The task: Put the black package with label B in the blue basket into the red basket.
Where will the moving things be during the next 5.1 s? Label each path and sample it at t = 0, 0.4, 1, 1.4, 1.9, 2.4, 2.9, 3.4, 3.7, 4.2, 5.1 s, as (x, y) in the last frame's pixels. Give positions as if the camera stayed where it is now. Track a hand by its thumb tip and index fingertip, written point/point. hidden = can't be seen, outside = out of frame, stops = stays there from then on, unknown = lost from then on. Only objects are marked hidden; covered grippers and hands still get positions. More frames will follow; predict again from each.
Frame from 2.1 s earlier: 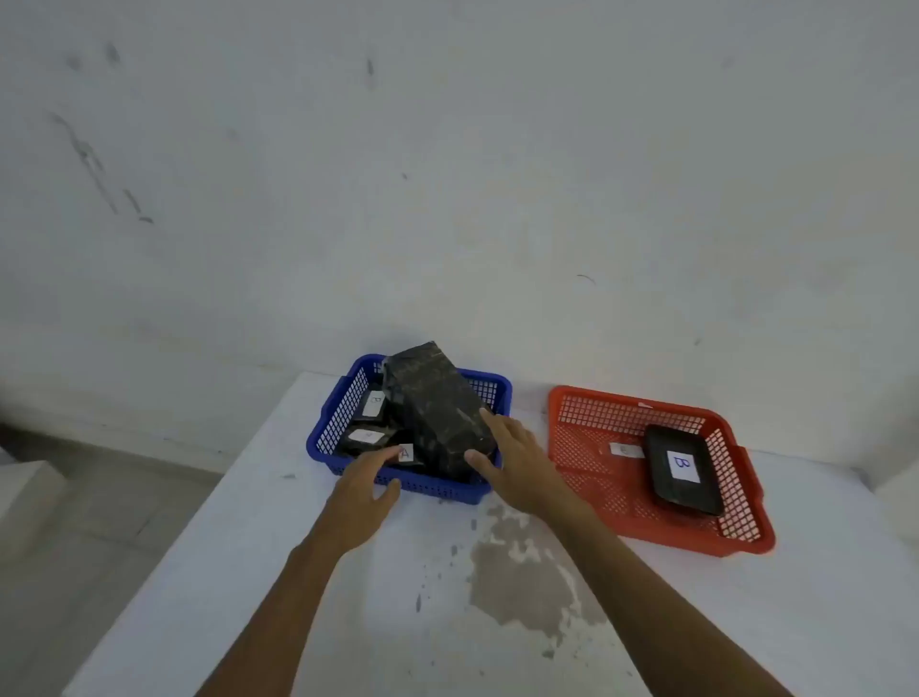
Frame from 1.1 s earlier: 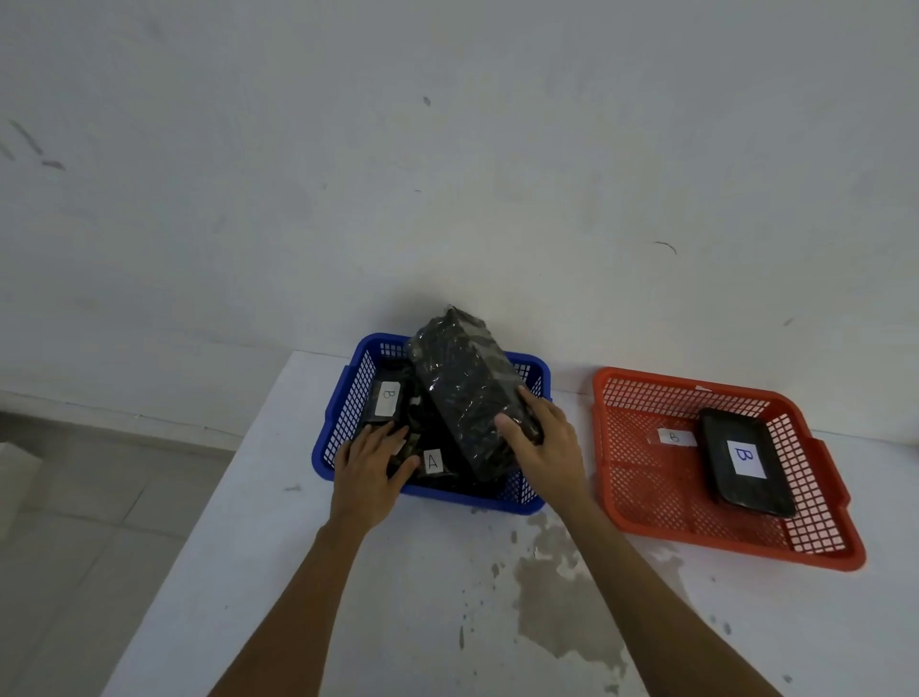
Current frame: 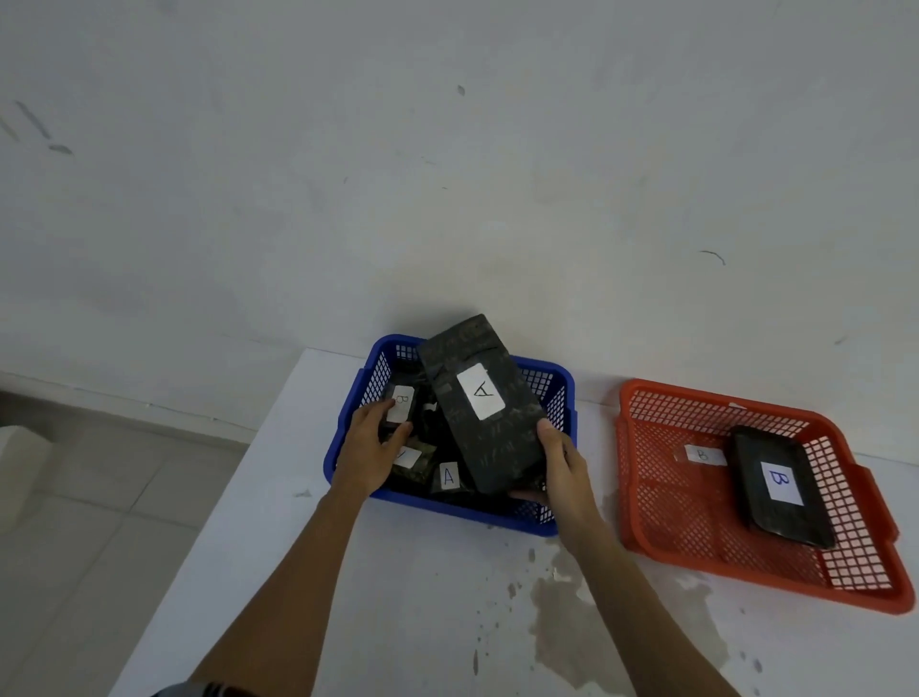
large black box package labeled A: (484, 402) (488, 410) (498, 417) (494, 405) (500, 418) (498, 422) (488, 418) (485, 417) (487, 417) (499, 397) (400, 404)
small rectangular black package labeled B: (401, 402) (401, 405) (405, 396) (539, 413) (676, 516) (645, 523) (670, 531) stops
small slim dark olive package labeled A: (411, 458) (411, 458) (411, 458) (411, 458) (411, 458) (411, 458) (401, 455) (400, 454) (406, 453) (369, 457) hidden
left hand: (405, 423)/(391, 400) (398, 413)/(386, 402) (396, 397)/(384, 379) (524, 407)/(524, 386) (579, 471)/(564, 429) (489, 448)/(465, 419) (388, 468)/(367, 446) (405, 452)/(375, 429) (398, 438)/(387, 415) (359, 444)/(340, 425) (415, 418)/(369, 371)
right hand: (545, 422)/(534, 427) (549, 435)/(544, 444) (556, 448)/(565, 445) (567, 417)/(574, 396) (707, 515)/(728, 514) (655, 481)/(662, 477) (508, 443)/(532, 422) (507, 439)/(531, 416) (507, 440)/(530, 418) (524, 417)/(526, 413) (439, 427)/(436, 404)

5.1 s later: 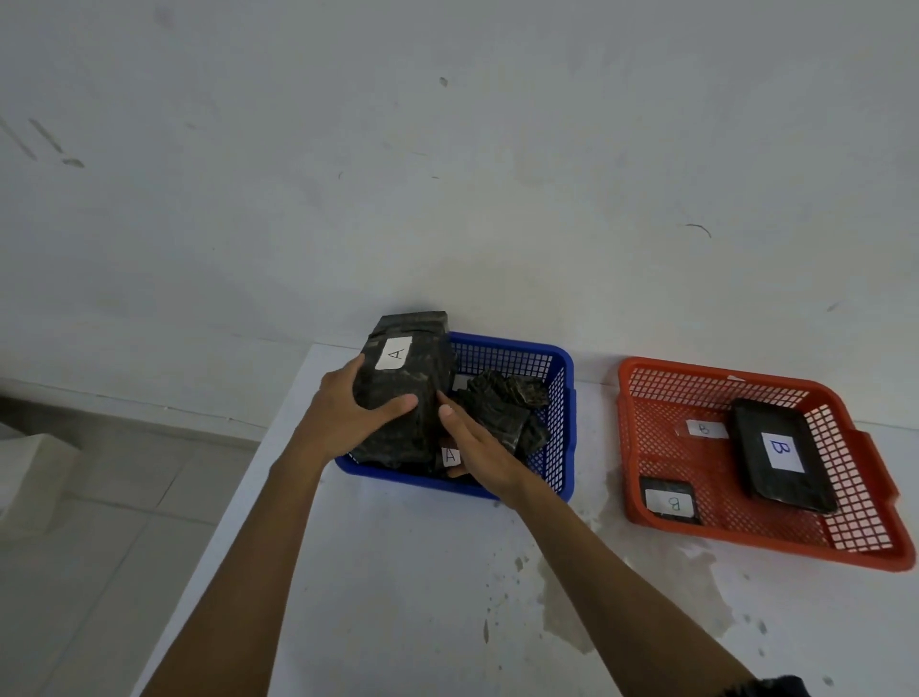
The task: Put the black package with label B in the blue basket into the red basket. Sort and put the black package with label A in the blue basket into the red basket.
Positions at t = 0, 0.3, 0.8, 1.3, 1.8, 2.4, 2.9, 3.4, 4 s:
large black box package labeled A: (402, 388) (412, 389) (401, 378) (413, 386) stops
small tapered black package labeled B: (500, 420) (500, 420) (496, 400) (516, 414) (530, 419) (533, 412) (737, 493) (725, 506) (724, 508)
left hand: (415, 398)/(371, 357) (424, 408)/(376, 361) (393, 409)/(357, 361) (422, 423)/(378, 368) (512, 390)/(512, 391) (516, 396)/(516, 371) (570, 473)/(557, 446) (561, 467)/(562, 453) (459, 417)/(424, 384)
right hand: (439, 406)/(437, 386) (478, 407)/(468, 400) (451, 419)/(462, 404) (517, 409)/(526, 413) (533, 412)/(537, 410) (548, 406)/(549, 387) (752, 495)/(763, 498) (738, 496)/(756, 514) (513, 447)/(521, 424)

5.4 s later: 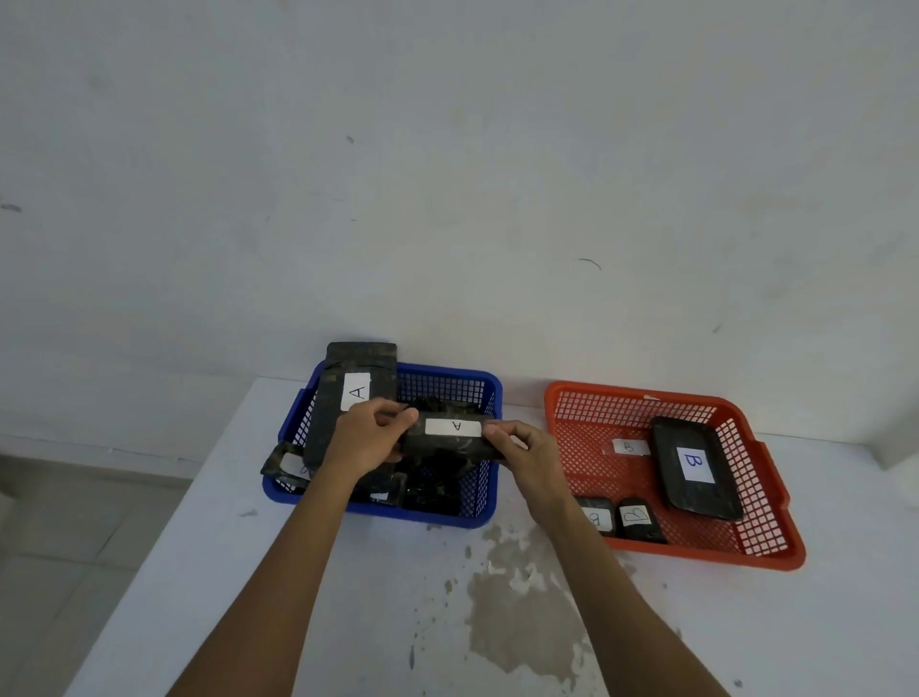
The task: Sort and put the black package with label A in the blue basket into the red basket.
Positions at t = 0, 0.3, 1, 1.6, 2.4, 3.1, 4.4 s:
medium flat black package labeled A: (451, 434) (450, 417) (456, 449) (395, 449) (385, 454) stops
small shiny olive package labeled A: (454, 417) (454, 417) (454, 417) (454, 417) (439, 416) (448, 406) (343, 379)
long narrow black package labeled B: hidden hidden hidden hidden hidden (453, 444) (436, 414)
left hand: (414, 410)/(407, 409) (416, 414)/(410, 393) (385, 450)/(330, 402) (356, 445)/(323, 391) (367, 419)/(339, 387) (428, 395)/(423, 376) (349, 399)/(313, 368)
right hand: (488, 431)/(483, 430) (485, 429)/(493, 392) (468, 448)/(487, 447) (408, 464)/(413, 449) (445, 413)/(454, 402) (480, 400)/(470, 390) (438, 443)/(459, 416)

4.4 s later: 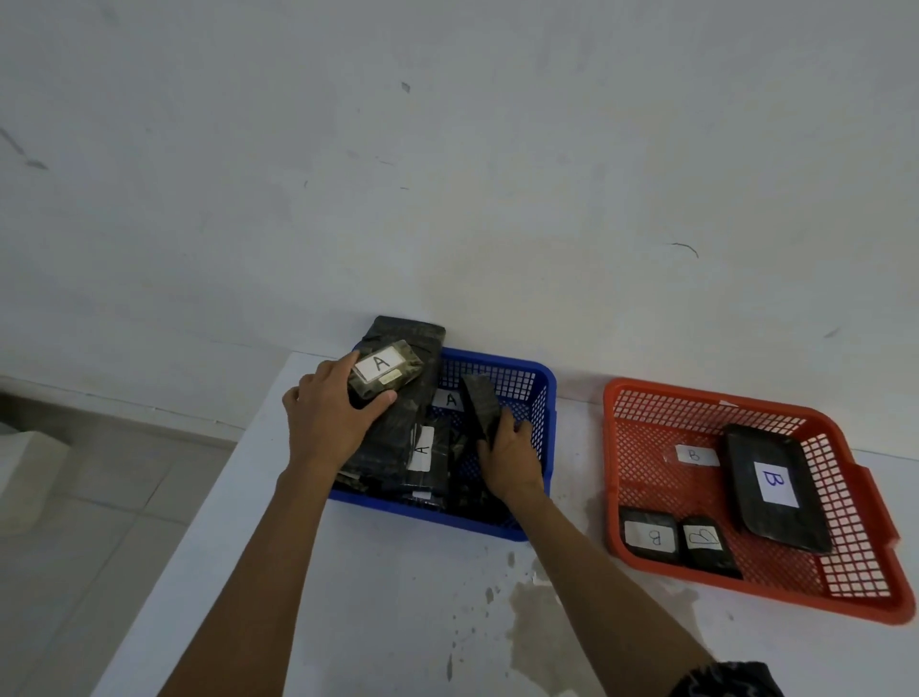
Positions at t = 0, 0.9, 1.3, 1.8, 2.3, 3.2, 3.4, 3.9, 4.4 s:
long narrow black package labeled B: (482, 408) (514, 441) (662, 438) (645, 440) (646, 452) stops
black bottle-shaped package with large B label: (471, 500) (471, 500) (471, 500) (471, 500) (468, 493) (517, 456) (513, 445) (527, 444) (688, 508)
left hand: (391, 391)/(353, 353) (511, 429)/(496, 405) (522, 466)/(514, 446) (470, 450)/(474, 434) (410, 463)/(390, 439) (489, 447)/(474, 419) (483, 437)/(469, 420) (421, 433)/(409, 419) (560, 514)/(536, 461)
right hand: (482, 440)/(506, 410) (533, 456)/(522, 456) (672, 460)/(677, 465) (637, 446)/(653, 444) (467, 507)/(473, 470) (565, 425)/(523, 444) (550, 428)/(526, 430) (557, 434)/(559, 424) (718, 521)/(735, 528)

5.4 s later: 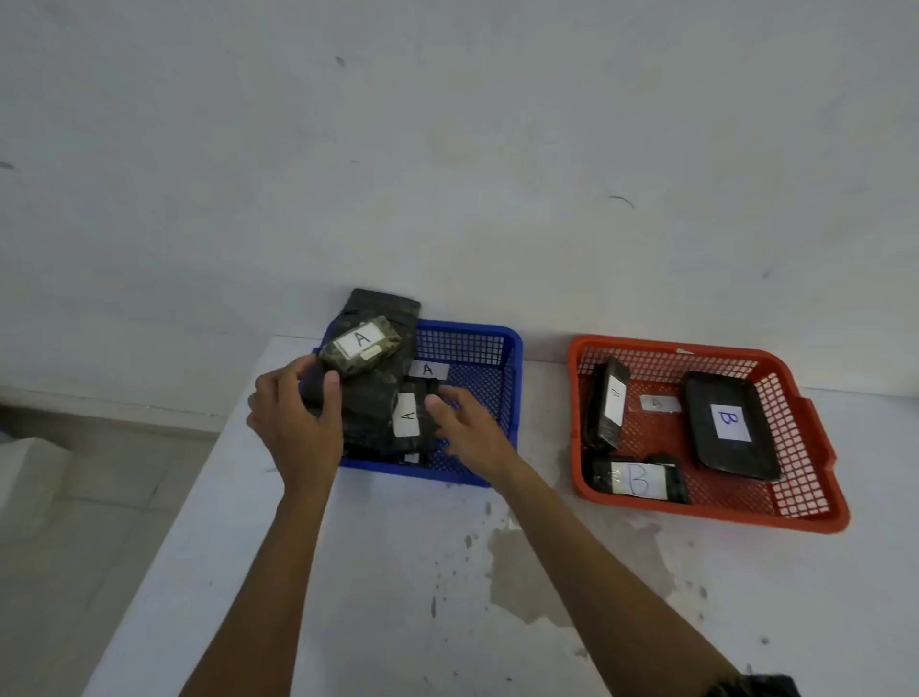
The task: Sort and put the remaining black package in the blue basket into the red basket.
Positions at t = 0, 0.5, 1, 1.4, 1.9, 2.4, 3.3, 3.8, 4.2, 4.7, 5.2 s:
large black box package labeled A: (362, 369) (368, 365) (472, 376) (444, 390) (459, 394) stops
medium flat black package labeled A: (411, 415) (411, 415) (411, 415) (411, 415) (409, 414) (407, 412) (372, 385) (350, 385) stops
small shiny olive package labeled A: (360, 345) (345, 338) (349, 369) (354, 368) (411, 378) (483, 415) stops
flat oblong black package labeled B: hidden hidden hidden hidden hidden hidden (409, 397) (418, 397) (408, 387) (386, 400) (376, 390)
left hand: (330, 375)/(312, 362) (350, 356)/(327, 337) (351, 381)/(333, 373) (355, 380)/(338, 370) (408, 388)/(396, 374) (403, 407)/(385, 401) (381, 368)/(373, 349) (425, 386)/(421, 369) (417, 378)/(410, 366) (373, 371)/(383, 361) (349, 361)/(354, 393)
right hand: (427, 399)/(436, 392) (355, 378)/(395, 373) (475, 394)/(514, 372) (464, 406)/(484, 405) (467, 388)/(474, 377) (494, 400)/(500, 375) (476, 410)/(498, 377) stops

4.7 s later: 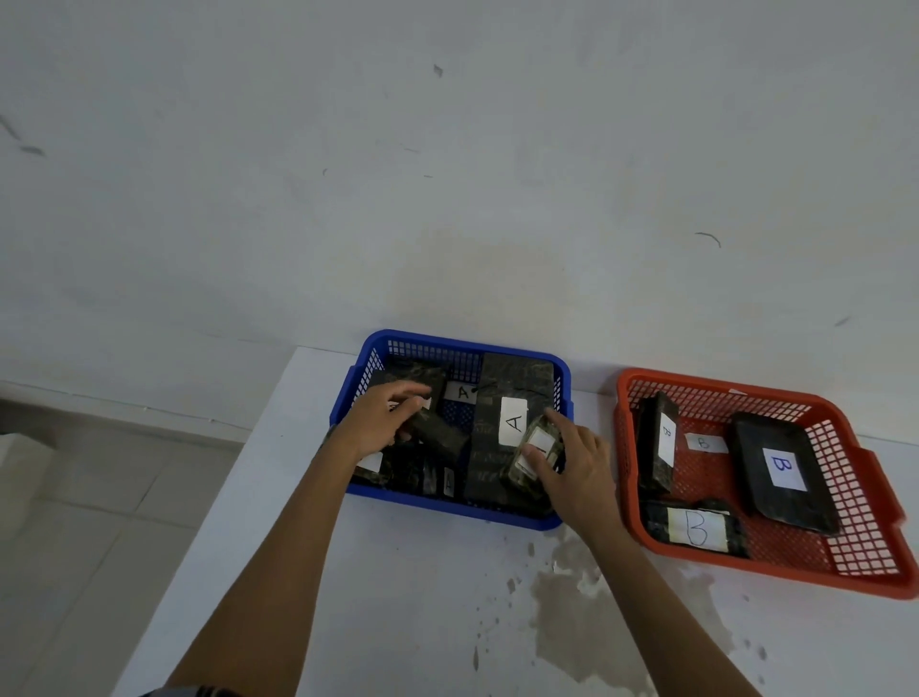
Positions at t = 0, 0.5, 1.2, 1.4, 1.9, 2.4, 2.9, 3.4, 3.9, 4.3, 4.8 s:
small slim dark olive package labeled A: (365, 460) (365, 460) (365, 460) (365, 460) (365, 460) (362, 458) (357, 466) (404, 401) (456, 384) (465, 384) (462, 398)
small shiny olive package labeled A: (536, 451) (535, 457) (533, 476) (533, 476) (546, 463) (538, 465) (533, 456) stops
flat oblong black package labeled B: (432, 428) (425, 419) (491, 426) (600, 440) (682, 506) stops
left hand: (421, 397)/(431, 387) (399, 387)/(402, 420) (460, 400)/(462, 428) (517, 436)/(503, 408) (534, 472)/(519, 434) (363, 442)/(341, 414) (351, 451)/(329, 427) (384, 399)/(383, 399) (455, 391)/(444, 394) (460, 387)/(446, 383) (438, 456)/(418, 451)
right hand: (529, 448)/(553, 410) (528, 448)/(548, 412) (512, 428)/(521, 401) (622, 450)/(633, 432) (720, 520)/(745, 511) (513, 487)/(537, 433) (510, 484)/(526, 436) (517, 463)/(528, 428) (520, 458)/(534, 420) (517, 471)/(553, 415) (514, 470)/(556, 414)

